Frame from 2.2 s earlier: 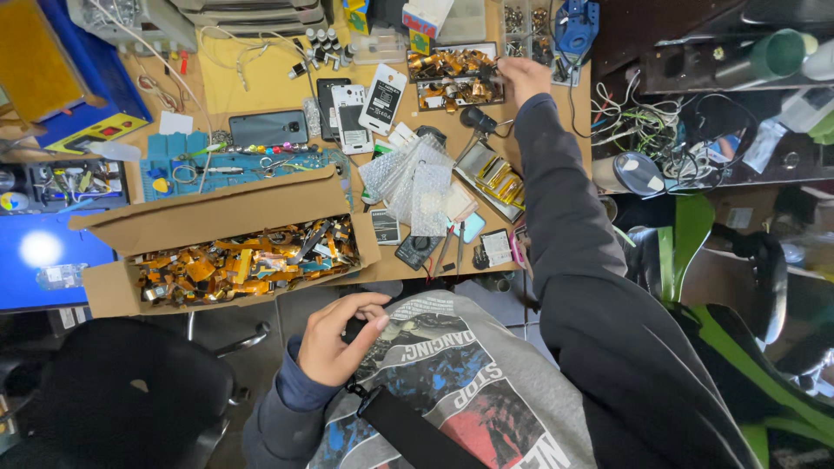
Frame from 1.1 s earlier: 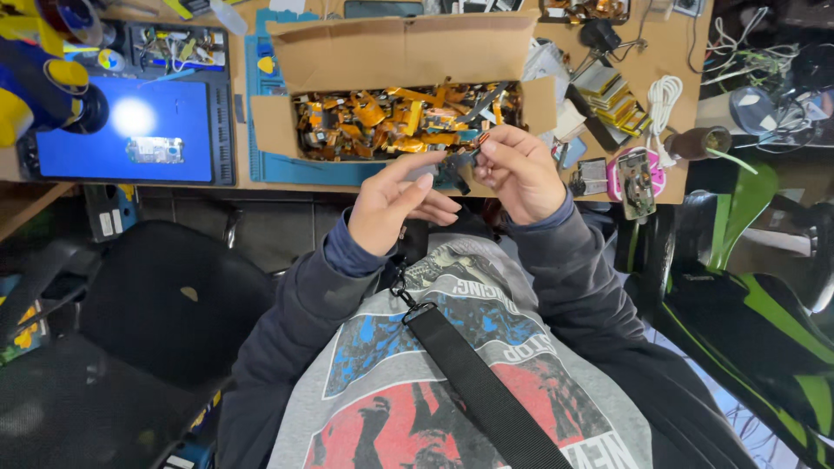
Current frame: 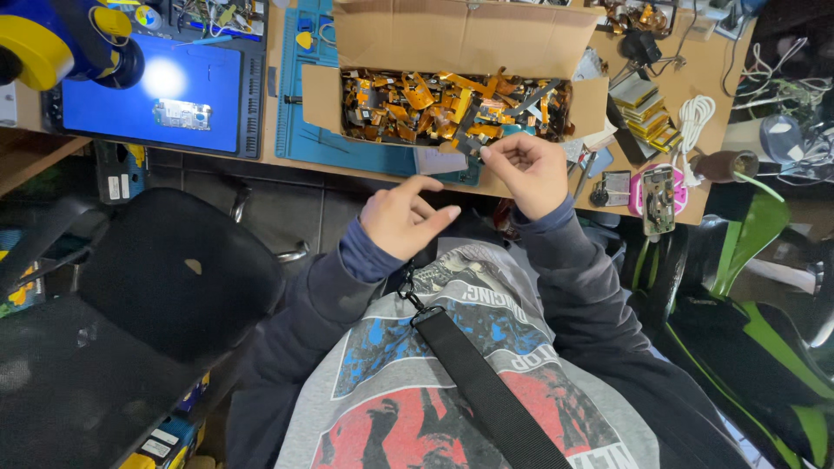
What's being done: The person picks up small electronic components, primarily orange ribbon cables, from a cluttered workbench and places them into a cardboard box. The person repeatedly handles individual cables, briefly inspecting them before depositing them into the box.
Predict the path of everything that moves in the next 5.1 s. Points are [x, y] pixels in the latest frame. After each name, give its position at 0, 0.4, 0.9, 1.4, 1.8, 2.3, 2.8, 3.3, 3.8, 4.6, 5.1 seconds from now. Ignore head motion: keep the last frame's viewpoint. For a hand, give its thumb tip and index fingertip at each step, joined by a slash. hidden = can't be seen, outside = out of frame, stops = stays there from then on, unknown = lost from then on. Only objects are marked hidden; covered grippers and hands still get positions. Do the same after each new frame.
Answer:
short orange flex cable: hidden hidden hidden hidden [577, 71] [661, 37] [583, 137] [545, 172] [517, 181] [519, 175] [529, 194]
small grey connector piece: hidden hidden hidden hidden hidden hidden hidden hidden [540, 217] [531, 207] [547, 186]
left hand: [452, 212]/[438, 191] [469, 234]/[462, 204] [527, 240]/[534, 207] [538, 217]/[534, 190] [550, 212]/[544, 185] [569, 206]/[567, 181] [560, 164]/[562, 150] [541, 178]/[539, 180] [520, 186]/[517, 192] [518, 176]/[516, 180] [515, 181]/[536, 175]
right hand: [481, 150]/[487, 152] [537, 105]/[544, 102] [597, 139]/[603, 136] [573, 86]/[576, 93] [585, 78]/[583, 85] [648, 58]/[654, 57] [595, 157]/[594, 164] [564, 200]/[557, 207] [544, 231]/[536, 211] [537, 213]/[524, 179] [542, 197]/[546, 201]

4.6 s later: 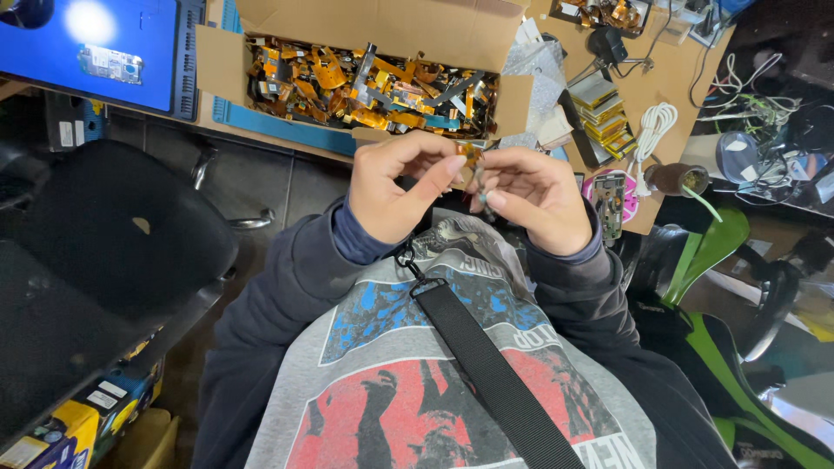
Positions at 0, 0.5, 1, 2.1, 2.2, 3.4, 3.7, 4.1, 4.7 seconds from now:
short orange flex cable: [468, 156] [471, 177] [474, 175] [472, 143] [419, 94] hidden hidden hidden hidden
small grey connector piece: [481, 193] [490, 171] [485, 175] [524, 135] [537, 136] [592, 207] [595, 236] hidden hidden
left hand: [463, 157]/[462, 162] [456, 162]/[481, 158] [472, 173]/[476, 164] [468, 154]/[464, 156] [420, 106]/[416, 108] [539, 166]/[544, 156] [535, 162]/[540, 154] [547, 169]/[550, 163] [556, 168]/[557, 161]
right hand: [485, 200]/[477, 162] [483, 182]/[487, 187] [482, 175]/[490, 172] [534, 138]/[536, 133] [540, 142]/[540, 138] [598, 210]/[595, 212] [612, 229]/[609, 233] [618, 229]/[616, 232] [601, 72]/[615, 55]

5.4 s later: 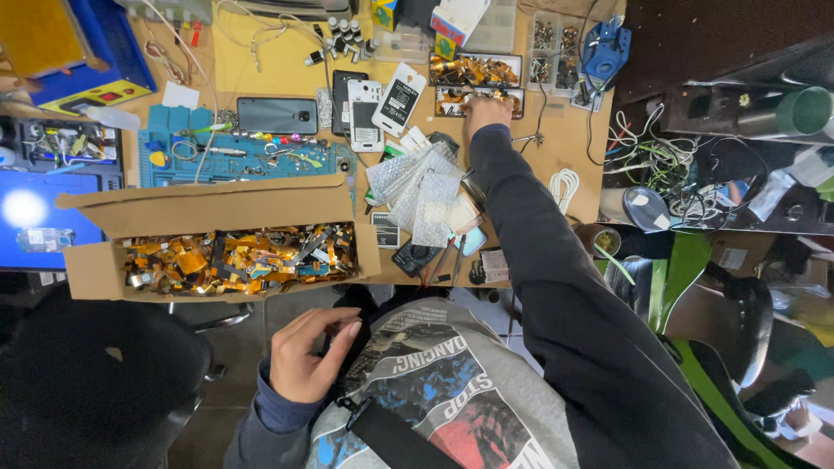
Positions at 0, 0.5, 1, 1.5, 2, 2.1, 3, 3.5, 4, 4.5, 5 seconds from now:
bent orange ribbon cable: hidden [486, 87] [361, 239] [299, 291] [290, 306] [262, 317] [262, 299] [320, 256] hidden hidden hidden
straight orange ribbon strip: hidden hidden hidden hidden [323, 277] [361, 279] hidden hidden hidden hidden hidden
left hand: [354, 326]/[357, 316] [357, 323]/[359, 312] [333, 292]/[316, 252] [285, 297]/[291, 279] [272, 317]/[277, 300] [270, 317]/[277, 300] [256, 300]/[256, 280] [243, 300]/[244, 282] [280, 328]/[287, 310] [338, 324]/[343, 309] [332, 329]/[335, 315]
right hand: [470, 110]/[470, 114] [490, 83]/[502, 80] [377, 243]/[381, 228] [326, 299]/[327, 278] [328, 284]/[333, 275] [355, 298]/[343, 283] [293, 303]/[289, 288] [339, 253]/[339, 253] [385, 240]/[382, 234] [469, 150]/[458, 144] [471, 100]/[499, 104]

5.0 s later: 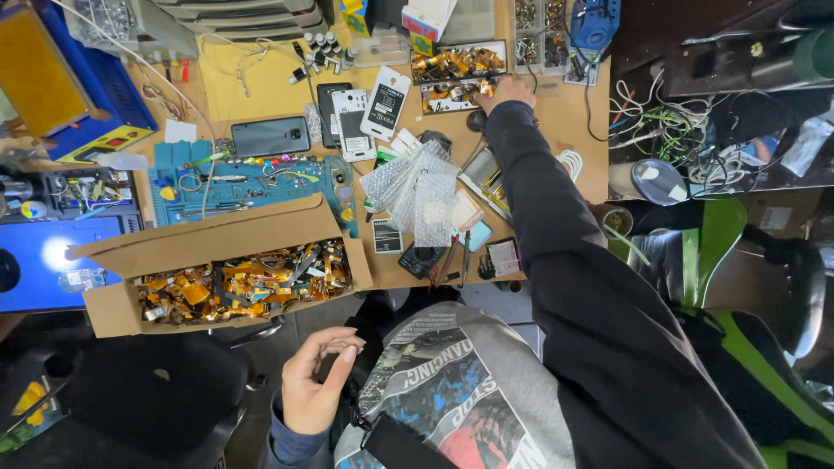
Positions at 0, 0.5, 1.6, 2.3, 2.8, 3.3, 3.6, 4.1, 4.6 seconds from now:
wide orange ribbon cable: hidden [488, 87] [344, 276] [321, 305] [328, 261] hidden hidden hidden hidden
dark grey flex strip: hidden hidden [311, 273] [278, 333] [258, 328] [293, 349] [286, 343] [283, 357] [290, 377]
left hand: [351, 348]/[353, 333] [358, 344]/[359, 329] [312, 328]/[304, 307] [284, 336]/[289, 339] [270, 336]/[278, 338] [267, 359]/[274, 362] [270, 362]/[275, 363] [267, 365]/[269, 372] [260, 381]/[264, 394]
right hand: [472, 93]/[501, 92] [491, 89]/[496, 89] [356, 283]/[356, 287] [330, 310]/[334, 317] [334, 259]/[338, 260] [311, 350]/[314, 343] [316, 355]/[321, 347] [314, 368]/[319, 361] [313, 368]/[310, 355]

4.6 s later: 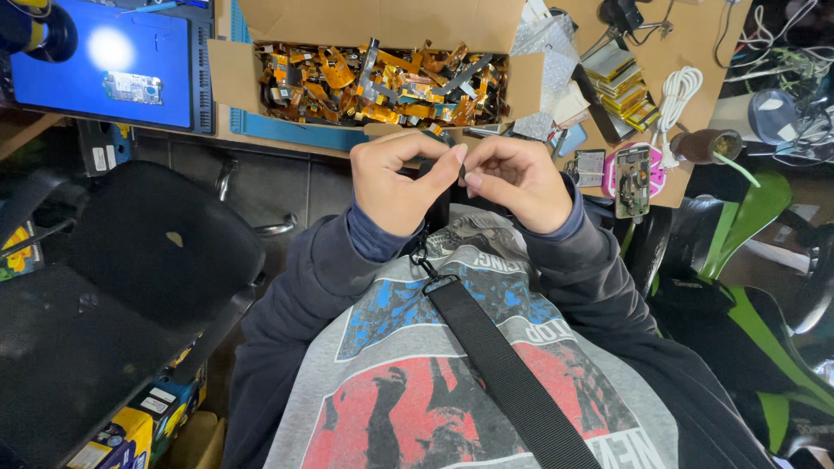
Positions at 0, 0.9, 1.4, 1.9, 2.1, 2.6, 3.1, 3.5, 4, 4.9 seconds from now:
dark grey flex strip: [463, 171] [515, 204] [552, 169] [610, 199] [615, 204] hidden hidden hidden hidden hidden
left hand: [467, 143]/[458, 165] [501, 222]/[505, 233] [547, 186]/[557, 155] [564, 194]/[573, 169] [569, 194]/[575, 169] [576, 187]/[584, 164] [560, 176]/[558, 157] [536, 190]/[532, 174] [535, 184]/[532, 168] [573, 163]/[573, 145]
right hand: [469, 179]/[460, 170] [521, 165]/[529, 172] [563, 165]/[567, 158] [617, 200]/[617, 204] [623, 203]/[623, 209] [614, 186]/[625, 180] [615, 43]/[623, 37] outside outside outside

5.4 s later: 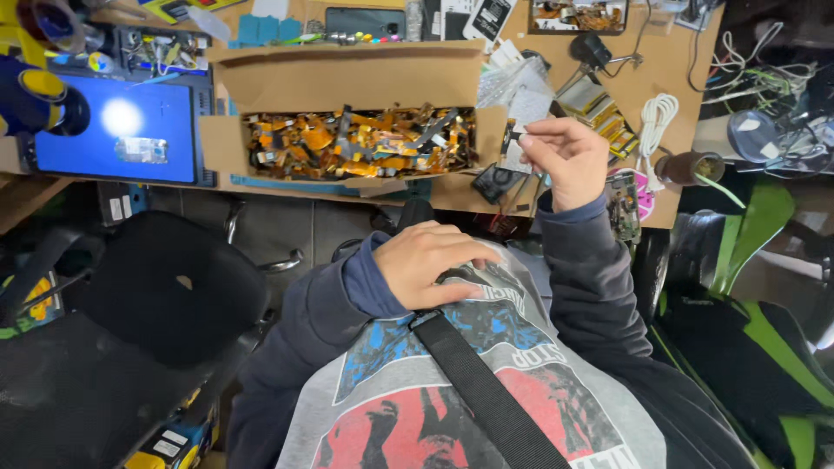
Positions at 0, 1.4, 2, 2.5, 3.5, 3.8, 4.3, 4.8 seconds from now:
thin brown flex cable: hidden hidden hidden outside [456, 173] [434, 204] [465, 161] hidden
left hand: [483, 292]/[495, 261] [506, 246]/[506, 222] [509, 234]/[501, 216] [513, 237]/[507, 216] [447, 201]/[432, 182] [426, 217]/[423, 210] [424, 271]/[420, 236] [450, 261]/[450, 228]
right hand: [524, 141]/[533, 126] [578, 50]/[580, 44] [537, 22]/[549, 10] outside [475, 168]/[485, 160] [449, 208]/[458, 198] [480, 161]/[484, 159] [536, 122]/[542, 109]

